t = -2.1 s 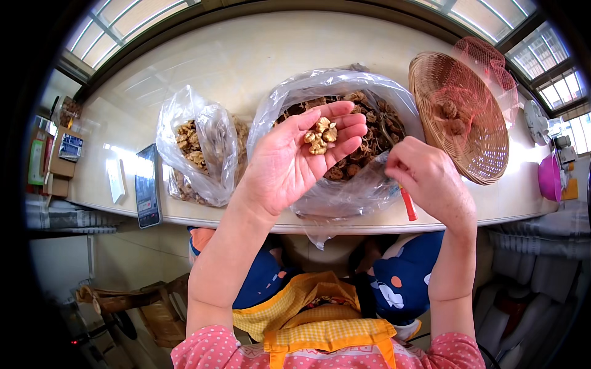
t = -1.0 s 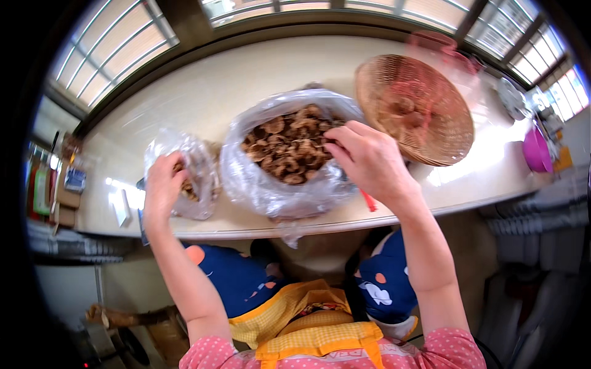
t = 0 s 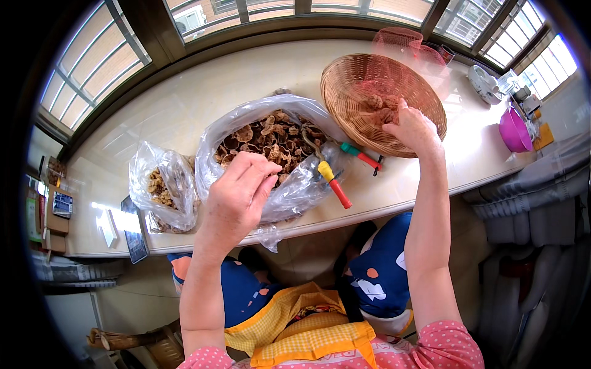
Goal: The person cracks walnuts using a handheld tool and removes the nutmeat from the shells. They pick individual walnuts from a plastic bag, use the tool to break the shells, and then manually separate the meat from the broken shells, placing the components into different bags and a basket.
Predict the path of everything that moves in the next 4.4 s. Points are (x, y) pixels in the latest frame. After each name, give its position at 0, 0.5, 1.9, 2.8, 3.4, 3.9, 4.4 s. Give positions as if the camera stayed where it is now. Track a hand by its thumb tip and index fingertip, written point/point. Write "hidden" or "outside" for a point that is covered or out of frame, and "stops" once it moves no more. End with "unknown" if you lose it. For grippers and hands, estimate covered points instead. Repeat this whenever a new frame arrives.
brown walnut: (387, 116) (381, 119) (291, 159) (306, 200) (258, 147) (271, 146) (272, 146)
nutcracker pliers with red, yellow and green handles: (335, 162) (335, 162) (335, 162) (335, 162) (318, 166) (300, 173) (304, 178)
left hand: (269, 178)/(274, 169) (276, 184)/(281, 173) (289, 169)/(289, 149) (302, 203)/(313, 187) (258, 150)/(263, 138) (268, 152)/(265, 140) (268, 151)/(267, 145)
right hand: (388, 122)/(401, 109) (379, 125)/(378, 116) (295, 172)/(295, 142) (326, 199)/(345, 144) (328, 194)/(325, 147) (321, 203)/(301, 186) (321, 212)/(301, 191)

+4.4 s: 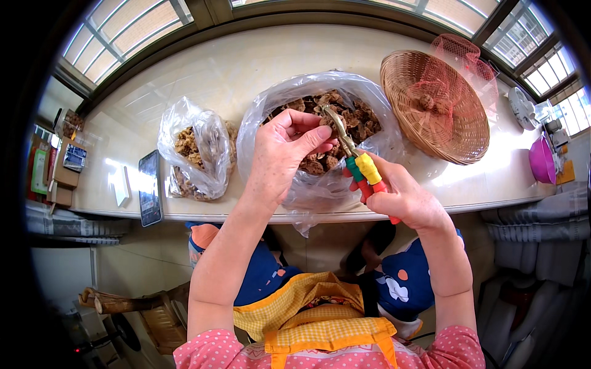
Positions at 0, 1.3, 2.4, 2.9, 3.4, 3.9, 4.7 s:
nutcracker pliers with red, yellow and green handles: (360, 163) (352, 158) (350, 156) stops
left hand: (324, 128)/(321, 122) (325, 124)/(318, 118) (323, 129)/(314, 120) (320, 126)/(313, 111) stops
right hand: (371, 202)/(348, 176) (359, 187)/(355, 181) (354, 183)/(351, 178) (358, 181)/(344, 176) (358, 183)/(345, 180) stops

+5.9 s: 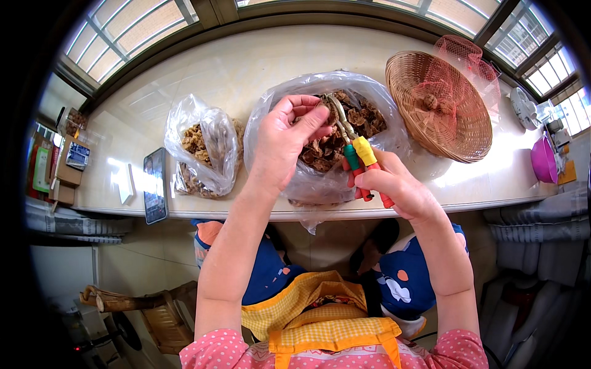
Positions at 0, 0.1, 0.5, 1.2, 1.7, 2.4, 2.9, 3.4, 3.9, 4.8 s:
brown walnut: (328, 112) (326, 112) (327, 115) (315, 109) (319, 126) (323, 125) (337, 130) (336, 128) (334, 125) (330, 121)
nutcracker pliers with red, yellow and green handles: (356, 150) (356, 151) (356, 154) (384, 143) (403, 158) stops
left hand: (317, 109)/(319, 101) (328, 117)/(323, 105) (329, 118)/(323, 111) (312, 112)/(311, 99) (317, 131)/(322, 115) (328, 139)/(331, 114) (339, 140)/(333, 118) (335, 135)/(332, 119) (330, 132)/(330, 112) (314, 116)/(329, 112)
right hand: (357, 178)/(350, 170) (357, 181)/(346, 169) (357, 183)/(351, 176) (378, 162)/(386, 136) (379, 167)/(407, 135) (356, 145)/(349, 117) (343, 149)/(341, 117) (342, 141)/(339, 116) (341, 136)/(339, 112) (352, 138)/(341, 108)

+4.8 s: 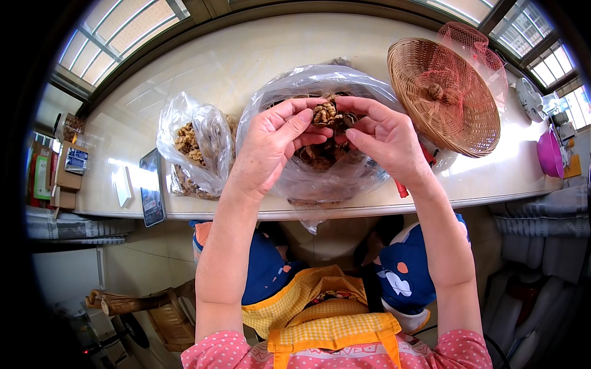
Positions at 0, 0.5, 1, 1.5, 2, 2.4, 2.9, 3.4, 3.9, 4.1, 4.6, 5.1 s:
brown walnut: (327, 114) (332, 122) (335, 120) (334, 111) (334, 119) (336, 121) (340, 121) (340, 119) (336, 122) (337, 124) (338, 120) (345, 120)
left hand: (310, 110)/(326, 104) (331, 128)/(328, 111) (329, 120)/(331, 109) (319, 114)/(325, 100) (336, 124)/(333, 111) (336, 126)/(334, 112) (339, 138)/(339, 113) (342, 134)/(337, 113) (346, 137)/(340, 113) (337, 138)/(339, 117) (338, 130)/(335, 113) (347, 133)/(339, 116)
right hand: (351, 132)/(338, 100) (339, 133)/(334, 107) (346, 128)/(341, 108) (347, 124)/(345, 100) (339, 131)/(341, 107) (341, 134)/(338, 109) (346, 126)/(343, 109) (350, 119)/(341, 109) (346, 124)/(339, 108) (344, 127)/(338, 114) (348, 115)/(338, 108) (360, 105)/(347, 110)

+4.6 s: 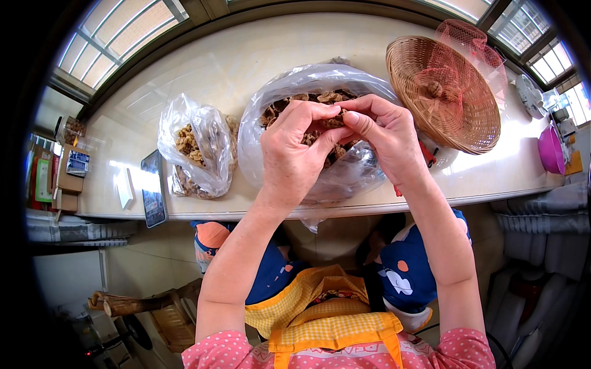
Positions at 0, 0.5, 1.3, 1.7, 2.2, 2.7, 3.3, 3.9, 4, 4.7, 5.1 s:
left hand: (336, 129)/(334, 112) (346, 132)/(337, 115) (342, 132)/(336, 104) (340, 127)/(337, 102) (335, 123)/(333, 104) (336, 128)/(336, 111) (334, 125)/(336, 104) (319, 116)/(325, 100) (319, 117)/(328, 101) (331, 125)/(329, 114) (335, 125)/(333, 114)
right hand: (346, 113)/(336, 107) (358, 103)/(345, 109) (348, 116)/(344, 105) (349, 118)/(342, 109) (350, 115)/(342, 109) (346, 122)/(340, 117) (348, 122)/(344, 116) (358, 113)/(344, 113) (357, 113)/(344, 113) (347, 121)/(338, 118) (346, 126)/(338, 117)

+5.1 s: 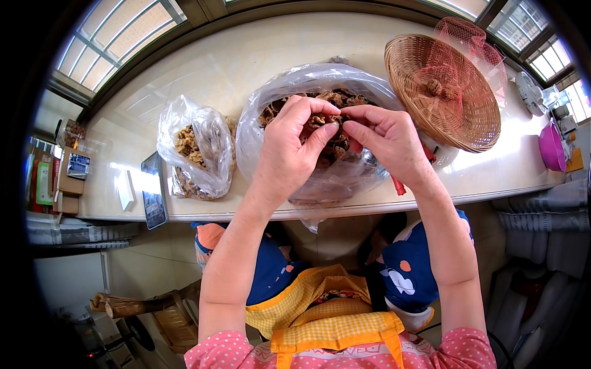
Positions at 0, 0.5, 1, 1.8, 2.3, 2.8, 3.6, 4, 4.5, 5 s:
left hand: (335, 124)/(333, 114) (332, 122)/(330, 110) (325, 115)/(322, 103) (330, 121)/(339, 114) (317, 113)/(331, 98) (334, 125)/(335, 107) (341, 135)/(337, 109) (339, 140)/(335, 112) (339, 140)/(331, 114) (335, 137)/(330, 109)
right hand: (345, 125)/(338, 116) (345, 126)/(339, 113) (352, 122)/(346, 104) (343, 126)/(341, 108) (361, 109)/(346, 110) (343, 118)/(341, 122) (346, 124)/(346, 118) (344, 124)/(342, 120) (340, 129)/(337, 127) (341, 123)/(337, 122)

